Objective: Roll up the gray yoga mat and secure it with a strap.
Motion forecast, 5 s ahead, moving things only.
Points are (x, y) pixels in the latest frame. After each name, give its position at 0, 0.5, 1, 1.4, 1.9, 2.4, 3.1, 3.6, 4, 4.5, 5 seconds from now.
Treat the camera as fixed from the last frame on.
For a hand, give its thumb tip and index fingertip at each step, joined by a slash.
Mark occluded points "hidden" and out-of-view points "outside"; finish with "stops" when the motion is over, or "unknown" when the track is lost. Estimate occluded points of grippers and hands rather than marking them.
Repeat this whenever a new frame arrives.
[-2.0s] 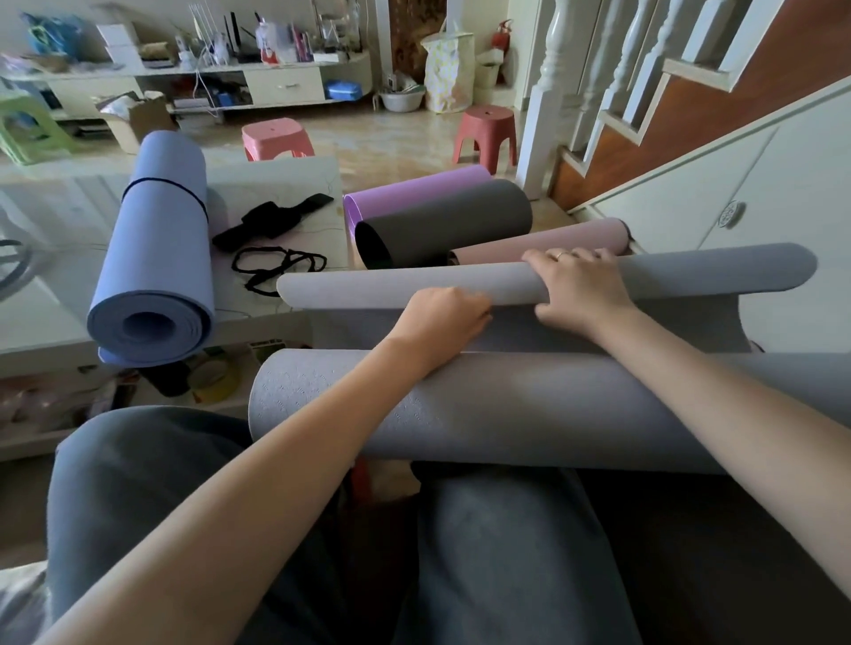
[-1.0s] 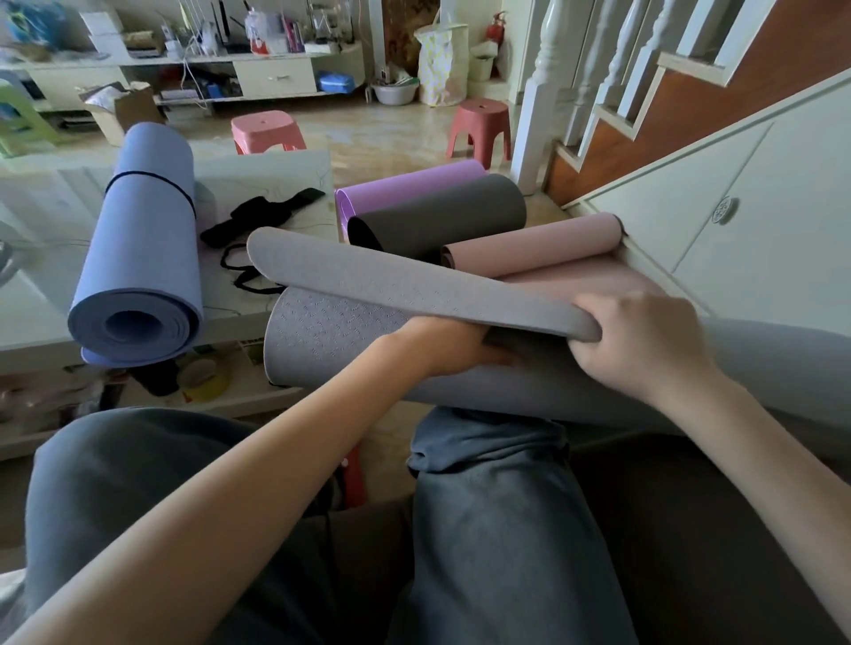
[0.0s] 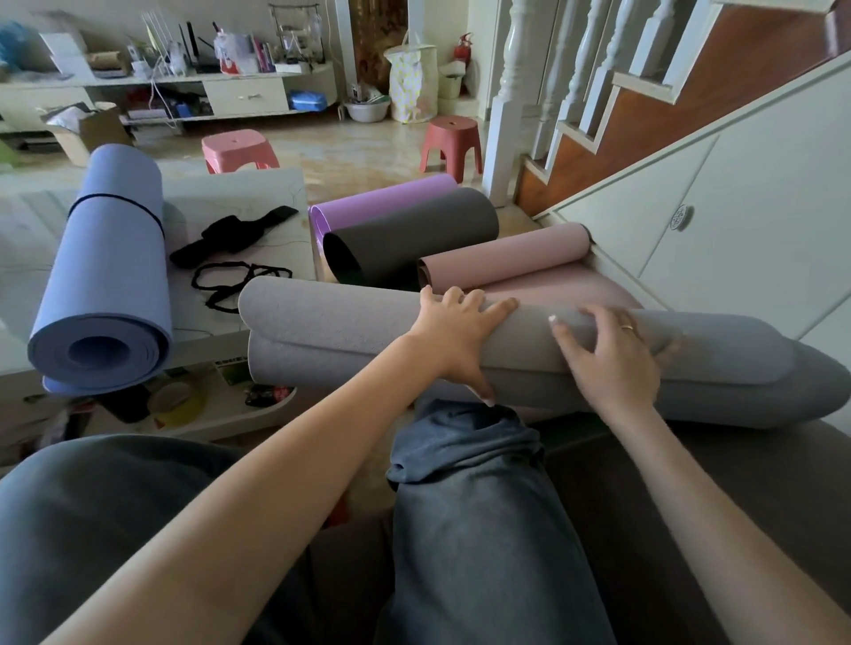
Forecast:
gray yoga mat: (525, 352) (494, 345) (450, 198) (335, 295) (313, 332) (311, 349) (321, 348) (322, 348) (318, 343) (335, 346) (330, 361)
left hand: (495, 397)/(513, 291) (494, 385)/(502, 290) (409, 324)/(380, 283) (239, 224)/(272, 232) (260, 158)/(283, 137) (264, 218)/(276, 193) (316, 268)/(285, 246) (309, 234)/(295, 229) (301, 228)/(294, 231) (344, 303)/(321, 240) (342, 313)/(298, 271)
right hand: (558, 315)/(574, 303) (620, 312)/(633, 386) (424, 200)/(530, 152) (304, 343)/(371, 261) (305, 304)/(332, 287) (257, 187)/(255, 180) (315, 198)/(298, 190) (287, 316)/(312, 300) (322, 295)/(334, 298) (339, 305)/(318, 215) (327, 332)/(317, 245)

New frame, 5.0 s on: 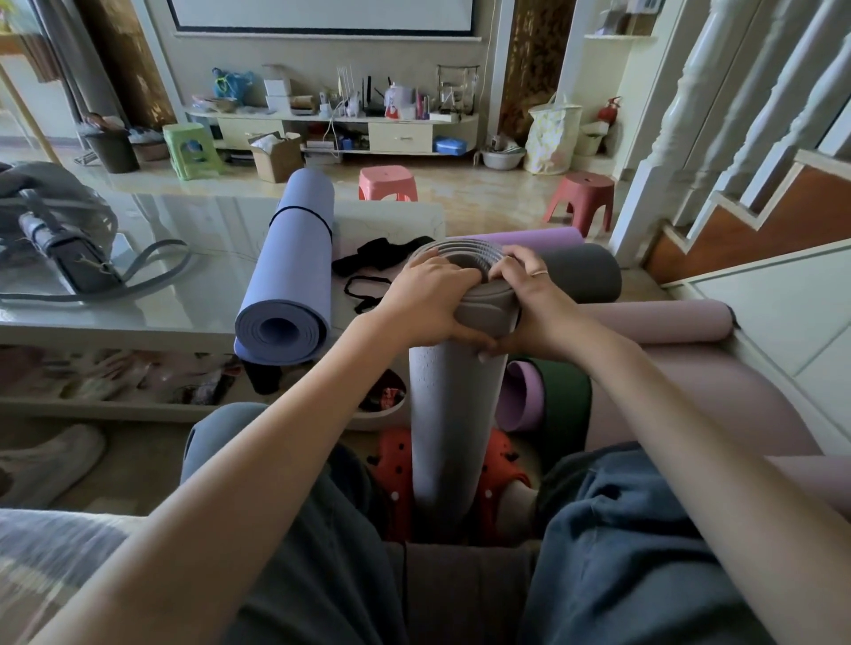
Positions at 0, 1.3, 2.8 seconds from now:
gray yoga mat: (456, 386) (512, 370) (467, 380)
black elastic loop strap: hidden (417, 277) (485, 303)
left hand: (500, 346)/(468, 300) (385, 324)/(383, 286) (455, 300)/(420, 322)
right hand: (477, 360)/(484, 280) (426, 270)/(427, 271) (510, 349)/(529, 332)

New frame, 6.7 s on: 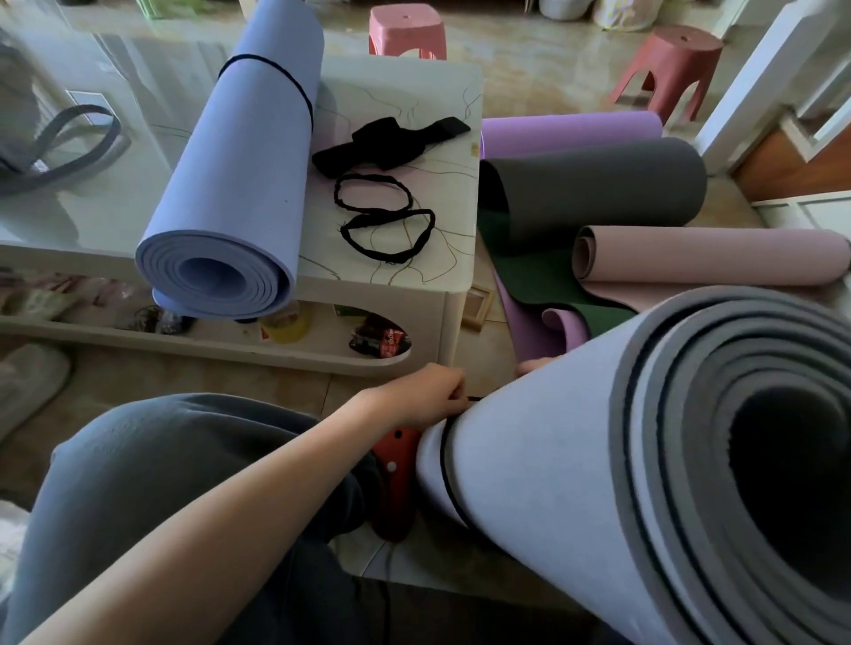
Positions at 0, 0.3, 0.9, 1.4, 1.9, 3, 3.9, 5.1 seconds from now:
gray yoga mat: (625, 465) (492, 287) (493, 275) (501, 280) (508, 280) (515, 277) (557, 220) (267, 169)
black elastic loop strap: (448, 472) (468, 394) (495, 381) (478, 412) (488, 408) (474, 422) (547, 274) (255, 71)
rolled blue yoga mat: (242, 160) (242, 160) (242, 160) (242, 160) (242, 160) (242, 160) (242, 160) (138, 141)
left hand: (472, 402)/(457, 408) (410, 357)/(413, 360) (489, 373)/(424, 304) (492, 340)/(428, 282) (497, 338)/(436, 284) (434, 315)/(459, 331) (524, 279)/(496, 264) (107, 215)/(103, 138)

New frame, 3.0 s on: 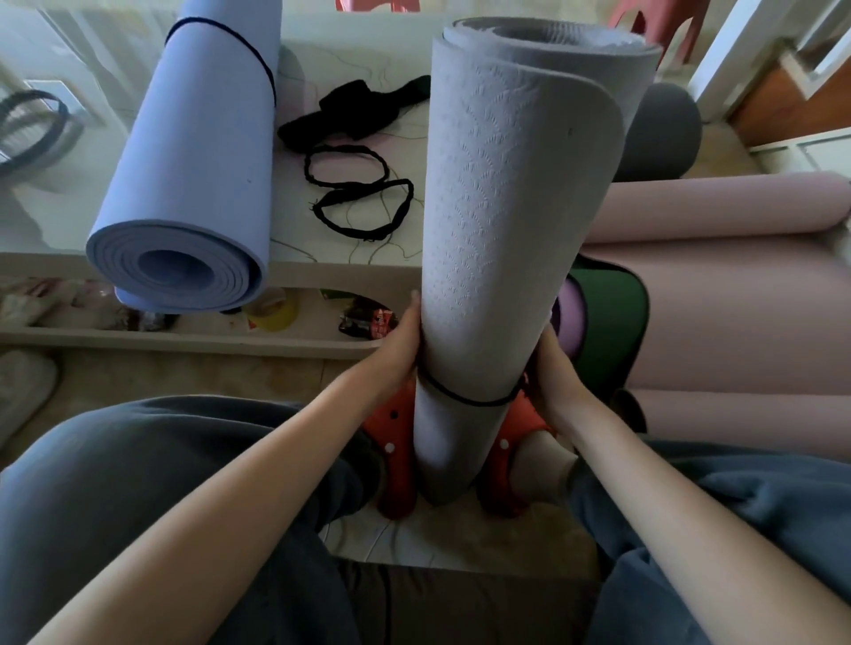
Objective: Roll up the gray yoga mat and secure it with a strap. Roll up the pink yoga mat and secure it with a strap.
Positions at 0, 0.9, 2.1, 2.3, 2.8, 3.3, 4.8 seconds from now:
gray yoga mat: (503, 246) (539, 180) (221, 146) (214, 144) (173, 117) (150, 114) (185, 147)
pink yoga mat: (738, 313) (738, 313) (738, 313) (738, 313) (738, 313) (738, 313) outside
black elastic loop strap: (468, 400) (528, 237) (222, 43) (225, 42) (194, 38) (218, 48) (218, 48)
rolled blue yoga mat: (199, 140) (199, 140) (81, 126) (83, 117) (51, 102) stops
left hand: (420, 292)/(448, 307) (503, 248)/(477, 234) (47, 211)/(36, 124) (65, 200)/(42, 107) (233, 150)/(221, 120) (239, 181)/(264, 107) (801, 239)/(733, 252)
right hand: (543, 307)/(511, 323) (584, 325)/(572, 274) (191, 95)/(267, 70) (205, 96)/(250, 69) (235, 161)/(236, 131) (438, 183)/(428, 169) (829, 326)/(810, 300)

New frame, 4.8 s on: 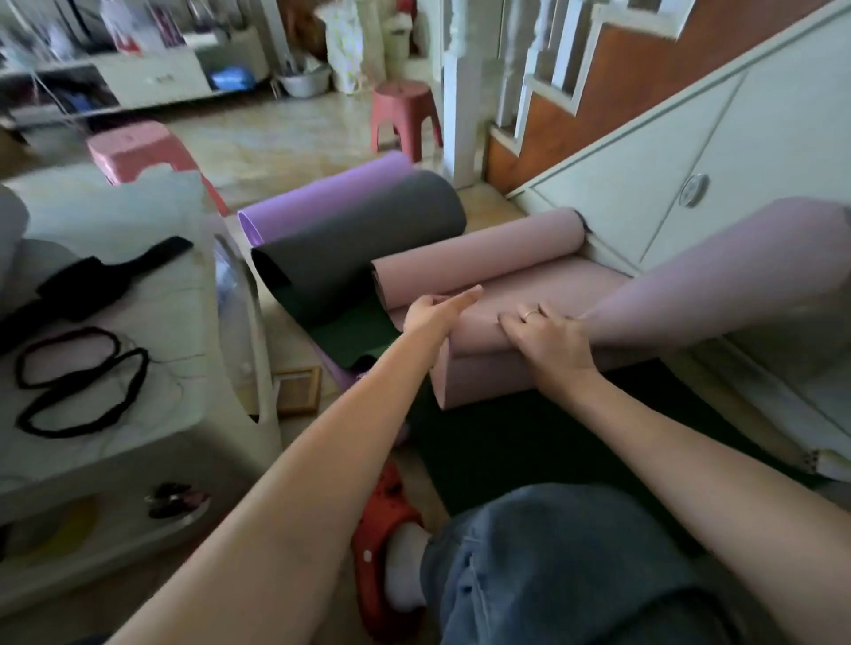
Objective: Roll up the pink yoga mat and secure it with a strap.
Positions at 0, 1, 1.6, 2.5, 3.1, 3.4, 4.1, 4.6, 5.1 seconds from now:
pink yoga mat: (558, 313) hidden outside hidden hidden outside outside outside outside
left hand: (482, 286)/(458, 306) (10, 454)/outside (144, 443)/(45, 242) (245, 596)/(296, 542) outside outside outside (329, 613)/(305, 612) outside
right hand: (535, 343)/(515, 328) (471, 479)/(509, 316) (450, 514)/(491, 427) outside/(639, 610) outside outside outside outside outside

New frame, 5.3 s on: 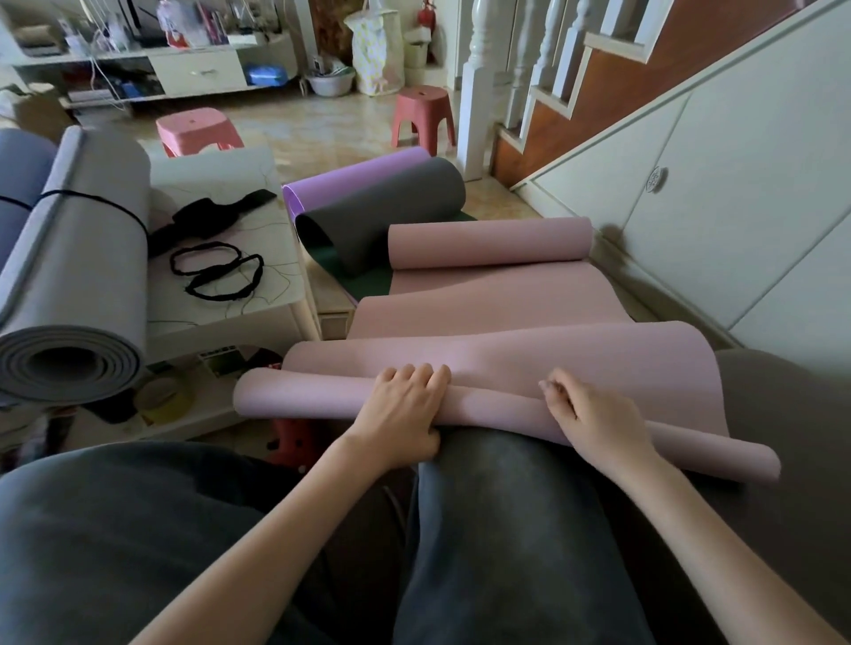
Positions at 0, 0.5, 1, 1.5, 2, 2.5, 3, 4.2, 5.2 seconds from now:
pink yoga mat: (499, 359) (499, 360) (499, 364) (501, 365) (502, 362) (505, 359) (500, 355) (503, 334) (498, 336)
left hand: (433, 430)/(437, 382) (416, 396)/(429, 366) (430, 398)/(436, 369) (412, 361)/(385, 384) (459, 385)/(437, 374) (436, 410)/(442, 379) (429, 382)/(445, 355) (450, 397)/(443, 358) (412, 343)/(378, 343)
right hand: (544, 374)/(558, 397) (535, 374)/(551, 412) (531, 382)/(570, 420) (525, 370)/(566, 417) (539, 368)/(553, 407) (548, 410)/(541, 386) (537, 405)/(531, 382) (549, 373)/(542, 340) (566, 407)/(553, 363)

